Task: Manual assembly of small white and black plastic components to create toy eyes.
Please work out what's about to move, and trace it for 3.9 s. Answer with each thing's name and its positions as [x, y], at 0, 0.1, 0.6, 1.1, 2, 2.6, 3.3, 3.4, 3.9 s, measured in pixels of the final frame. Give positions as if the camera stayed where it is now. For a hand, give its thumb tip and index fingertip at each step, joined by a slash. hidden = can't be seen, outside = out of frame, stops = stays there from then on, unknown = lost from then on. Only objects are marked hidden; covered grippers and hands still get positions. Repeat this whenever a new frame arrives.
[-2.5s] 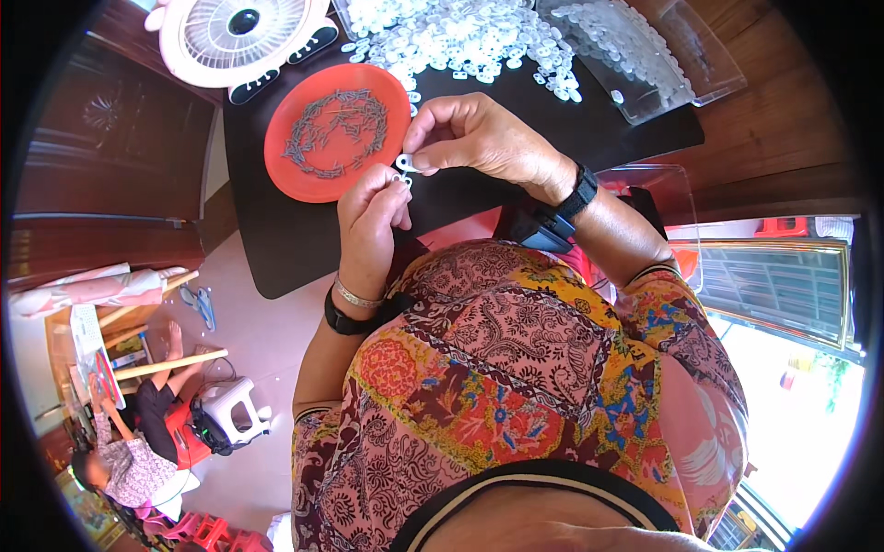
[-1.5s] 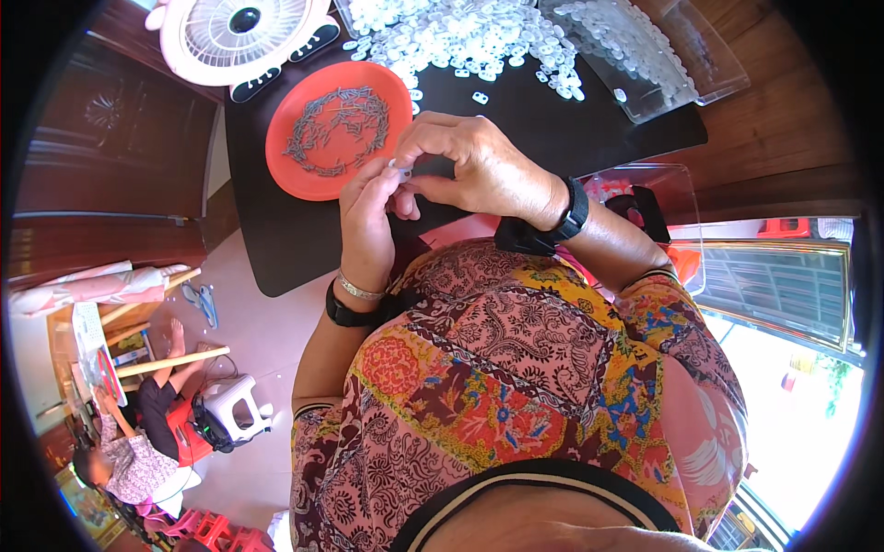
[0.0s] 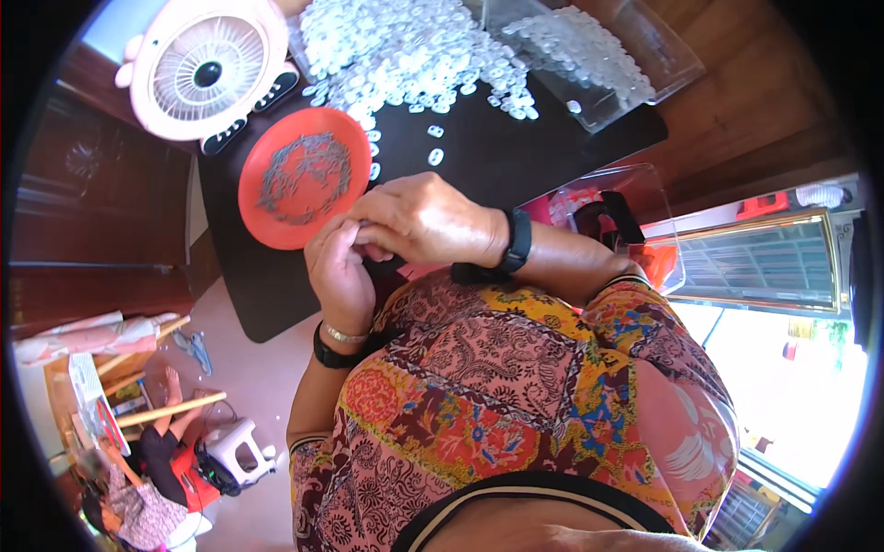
white oval plastic piece with pins: hidden hidden [373, 220] [368, 225] [393, 165] hidden hidden hidden hidden
white oval two-hole plastic piece: hidden hidden [374, 215] [369, 220] [394, 161] hidden hidden hidden hidden
white oval two-hole plastic piece: [435, 131] [435, 131] [435, 131] [435, 131] [435, 131] [435, 131] [363, 211] hidden hidden
left hand: [343, 222]/[375, 215] [341, 222]/[373, 210] [349, 216]/[377, 224] [347, 220]/[367, 232] [332, 221]/[358, 227] [342, 223]/[364, 230] [350, 217]/[379, 223] [347, 216]/[377, 218] [350, 226]/[363, 226]
right hand: [368, 237]/[358, 216] [367, 237]/[357, 216] [372, 241]/[361, 212] [373, 241]/[366, 211] [409, 164]/[409, 143] [448, 115]/[447, 106] [379, 200]/[371, 194] [372, 216]/[365, 210] [368, 230]/[361, 220]

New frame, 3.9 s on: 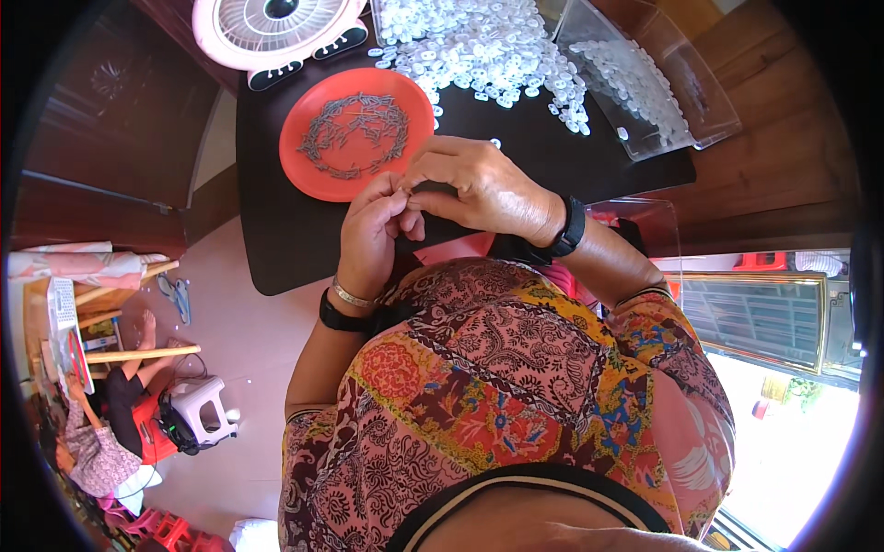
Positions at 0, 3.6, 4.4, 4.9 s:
white oval two-hole plastic piece: hidden [390, 193] [385, 158] [374, 157]
left hand: [398, 192]/[411, 196] [389, 195]/[393, 207] [383, 162]/[382, 162] [367, 161]/[374, 164]
right hand: [420, 200]/[416, 188] [384, 128]/[394, 121] [370, 117]/[389, 148] [371, 144]/[384, 152]

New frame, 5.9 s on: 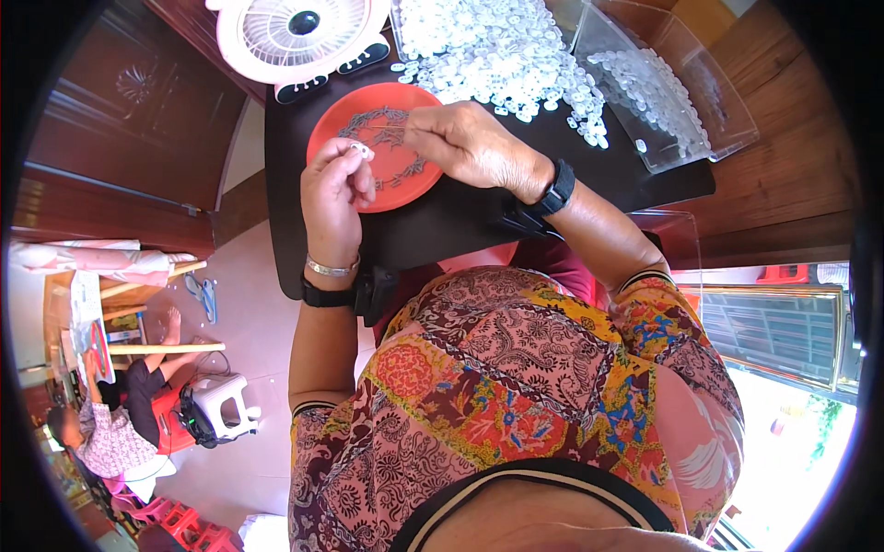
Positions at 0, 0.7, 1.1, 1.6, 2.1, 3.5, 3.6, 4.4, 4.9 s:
white oval two-hole plastic piece: [360, 149] [430, 179] [434, 183] [436, 187] [439, 188] [444, 203] [444, 203] [430, 208] [426, 206]
small metal pin: [394, 128] [442, 176] [443, 178] [442, 181] [442, 181] [447, 199] [447, 200] [435, 201] [431, 198]
left hand: [354, 152]/[370, 159] [428, 181]/[430, 191] [432, 186]/[432, 195] [434, 189]/[431, 200] [437, 188]/[433, 200] [441, 207]/[437, 216] [441, 207]/[437, 217] [424, 207]/[426, 220] [419, 206]/[425, 217]
right hand: [414, 141]/[420, 142] [454, 180]/[451, 175] [454, 179]/[451, 175] [453, 184]/[450, 177] [454, 181]/[451, 178] [460, 201]/[465, 195] [459, 200]/[464, 194] [546, 92]/[544, 88] [551, 99]/[550, 96]

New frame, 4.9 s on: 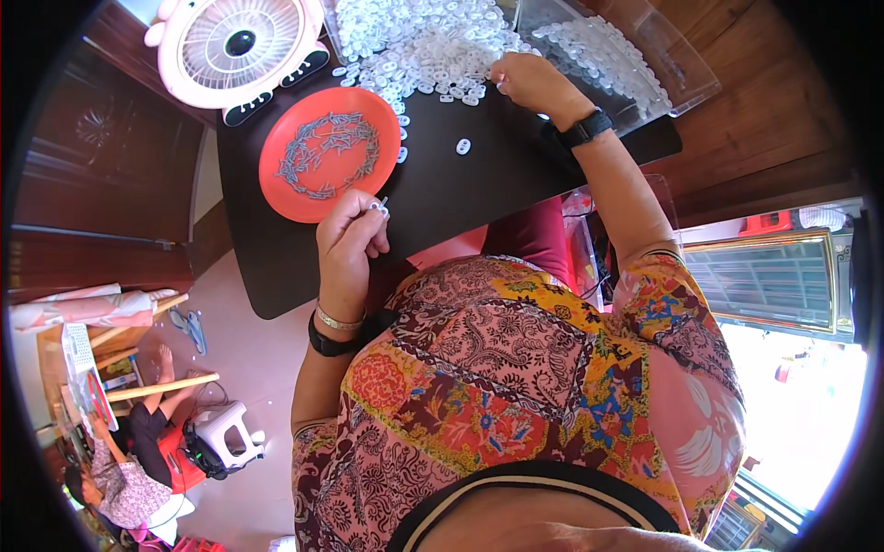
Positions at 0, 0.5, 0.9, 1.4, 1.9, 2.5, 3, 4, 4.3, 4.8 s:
white oval two-hole plastic piece: [380, 210] [379, 201] [386, 191] [389, 190] [387, 191] [387, 191] [390, 191] [391, 189] [395, 194] [393, 196]
small metal pin: [384, 201] [383, 193] [391, 184] [395, 182] [394, 183] [393, 183] [394, 185] hidden hidden hidden
white oval two-hole plastic piece: hidden [474, 90] [410, 153] [405, 165] [402, 167] [400, 170] [399, 175] [391, 178] [393, 185] [393, 192]
left hand: [373, 211]/[381, 221] [374, 202]/[380, 214] [381, 193]/[389, 204] [381, 192]/[393, 201] [382, 195]/[389, 205] [383, 194]/[390, 204] [383, 193]/[391, 204] [379, 189]/[394, 193] [379, 189]/[399, 191] [371, 187]/[392, 189]
right hand: [502, 81]/[500, 79] [479, 90]/[473, 84] [420, 146]/[408, 139] [412, 157]/[394, 152] unknown

